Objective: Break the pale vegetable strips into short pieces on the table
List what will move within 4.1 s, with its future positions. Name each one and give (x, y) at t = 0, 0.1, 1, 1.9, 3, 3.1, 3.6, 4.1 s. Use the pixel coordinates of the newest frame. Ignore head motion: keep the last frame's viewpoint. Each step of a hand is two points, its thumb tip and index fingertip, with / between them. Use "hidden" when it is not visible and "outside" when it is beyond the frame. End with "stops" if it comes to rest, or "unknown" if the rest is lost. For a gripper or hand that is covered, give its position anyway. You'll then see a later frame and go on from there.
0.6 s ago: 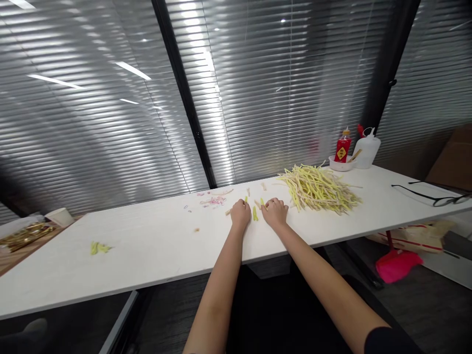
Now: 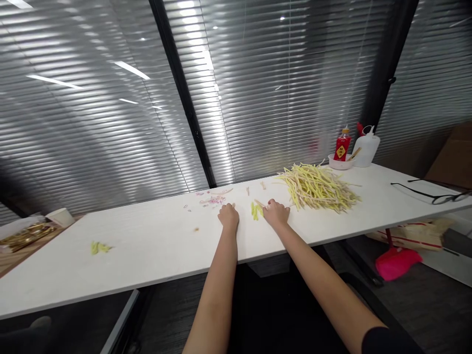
pale cream folded strip: (263, 185) (263, 185) (263, 185) hidden (254, 202) (255, 201) (252, 203) (254, 206)
left hand: (232, 207)/(233, 208) (234, 204)/(235, 206) (233, 200)/(238, 200) (246, 208)/(241, 200) (252, 200)/(252, 202) (249, 199)/(249, 201) (247, 198)/(246, 200) (254, 202)/(253, 205)
right hand: (266, 208)/(269, 205) (267, 208)/(268, 207) (251, 196)/(252, 197) (258, 192)/(256, 190) (253, 203)/(255, 202) (255, 201)/(257, 200) stops

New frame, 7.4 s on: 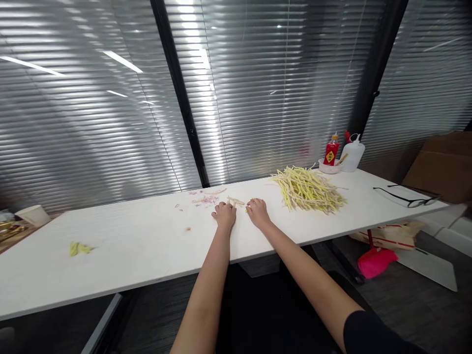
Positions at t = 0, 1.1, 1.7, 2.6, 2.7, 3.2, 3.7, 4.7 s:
pale cream folded strip: hidden hidden (243, 201) (256, 203) (256, 197) (254, 197) (246, 204) (294, 163)
left hand: (235, 207)/(234, 209) (243, 206)/(242, 205) (244, 200)/(244, 203) (255, 210)/(254, 207) (254, 209)/(252, 206) (253, 209)/(250, 209) (233, 200)/(236, 199) (250, 212)/(249, 204)
right hand: (248, 207)/(247, 206) (251, 202)/(249, 204) (251, 201)/(249, 206) (261, 195)/(260, 195) (256, 198)/(255, 197) (254, 201)/(252, 203) (259, 222)/(255, 209) (303, 179)/(302, 180)

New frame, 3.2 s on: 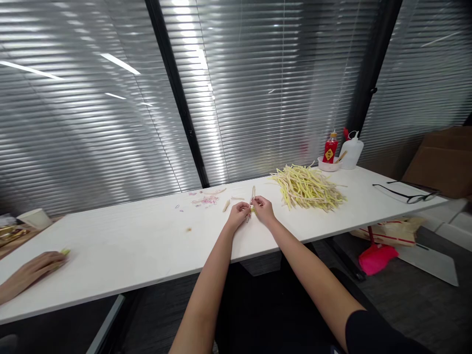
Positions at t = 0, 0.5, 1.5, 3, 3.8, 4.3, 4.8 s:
pale cream folded strip: (253, 196) (245, 203) (292, 161) hidden hidden hidden hidden
yellow folded strip: hidden (258, 209) (258, 209) hidden (252, 200) stops
left hand: (252, 208)/(250, 208) (232, 200)/(235, 198) (249, 211)/(248, 203) (247, 201)/(248, 204) (249, 202)/(248, 204) (249, 205)/(248, 205) (253, 207)/(251, 206)
right hand: (253, 200)/(251, 202) (258, 220)/(255, 208) (301, 177)/(301, 179) (247, 204)/(250, 199) (260, 198)/(258, 196) (261, 197)/(260, 195) (255, 202)/(256, 200)

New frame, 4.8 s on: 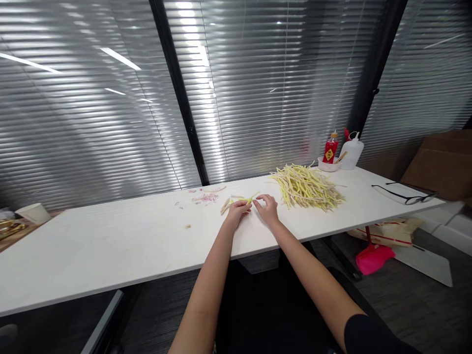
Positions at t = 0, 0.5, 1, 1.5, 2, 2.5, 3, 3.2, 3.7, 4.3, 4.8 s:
yellow folded strip: (251, 200) (251, 202) (251, 201) (247, 203) (245, 210) (257, 195) (259, 199) (258, 198) (257, 199) (260, 202) (261, 198)
left hand: (252, 205)/(251, 204) (254, 209)/(251, 207) (249, 201)/(247, 204) (243, 196)/(242, 199) (243, 196)/(240, 201) (251, 203)/(252, 201) (253, 205)/(252, 201) (252, 202)/(251, 203) (252, 204)/(250, 205) (254, 205)/(254, 212) (256, 206)/(255, 208)
right hand: (255, 200)/(256, 198) (254, 203)/(253, 206) (254, 200)/(255, 202) (251, 202)/(251, 204) (247, 211)/(249, 213) (259, 195)/(257, 196) (264, 195)/(260, 189) (262, 196)/(260, 190) (264, 195)/(265, 189) (269, 192)/(273, 188) (266, 191)/(265, 190)

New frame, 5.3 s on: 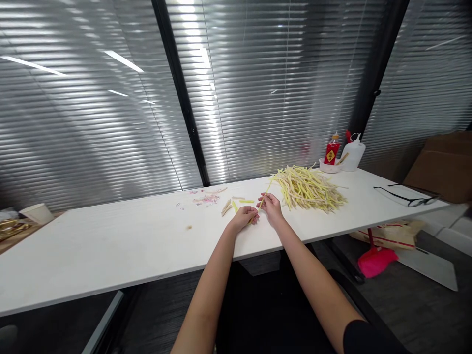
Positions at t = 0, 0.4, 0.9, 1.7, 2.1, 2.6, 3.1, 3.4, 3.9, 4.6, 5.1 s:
yellow folded strip: (265, 196) (265, 203) (269, 206) hidden hidden hidden hidden hidden hidden hidden hidden
pale beige folded strip: (226, 206) (226, 206) (226, 206) (234, 196) (250, 202) (249, 195) (249, 197) (244, 205) (240, 209) (254, 216) (256, 214)
left hand: (259, 212)/(257, 214) (261, 214)/(259, 216) (249, 205)/(250, 206) (231, 199)/(233, 199) (250, 206)/(250, 206) (244, 200)/(244, 204) (228, 198)/(228, 198) (227, 197)/(226, 198) (230, 193)/(230, 195) (232, 195)/(231, 195) (252, 206)/(255, 203)
right hand: (264, 195)/(263, 194) (265, 195)/(265, 196) (268, 191)/(267, 191) (259, 196)/(257, 193) (251, 201)/(250, 201) (267, 192)/(268, 195) (274, 190)/(277, 191) (260, 206)/(260, 206) (245, 223)/(243, 224) (249, 206)/(247, 208) (253, 206)/(252, 209)

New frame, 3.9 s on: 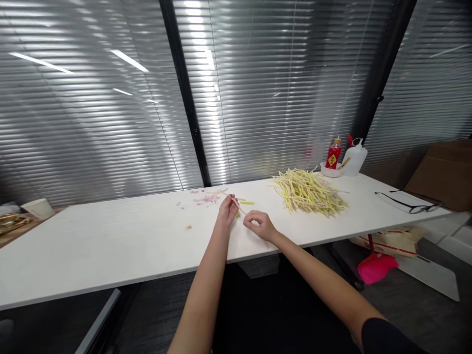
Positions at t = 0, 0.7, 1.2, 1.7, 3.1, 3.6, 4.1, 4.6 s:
pale beige folded strip: (240, 210) (254, 218) (256, 216) (260, 226) (261, 204) (263, 219) (305, 155) hidden
left hand: (231, 195)/(231, 196) (233, 196)/(232, 196) (252, 207)/(256, 205) (253, 209)/(257, 205) (262, 207)/(262, 211) (263, 220)/(262, 223) (227, 212)/(225, 210) (227, 205)/(224, 203)
right hand: (245, 225)/(243, 226) (249, 207)/(248, 210) (253, 208)/(253, 210) (256, 213)/(256, 212) (267, 205)/(267, 208) (271, 218)/(270, 221) (312, 168)/(312, 168) (245, 203)/(251, 198)

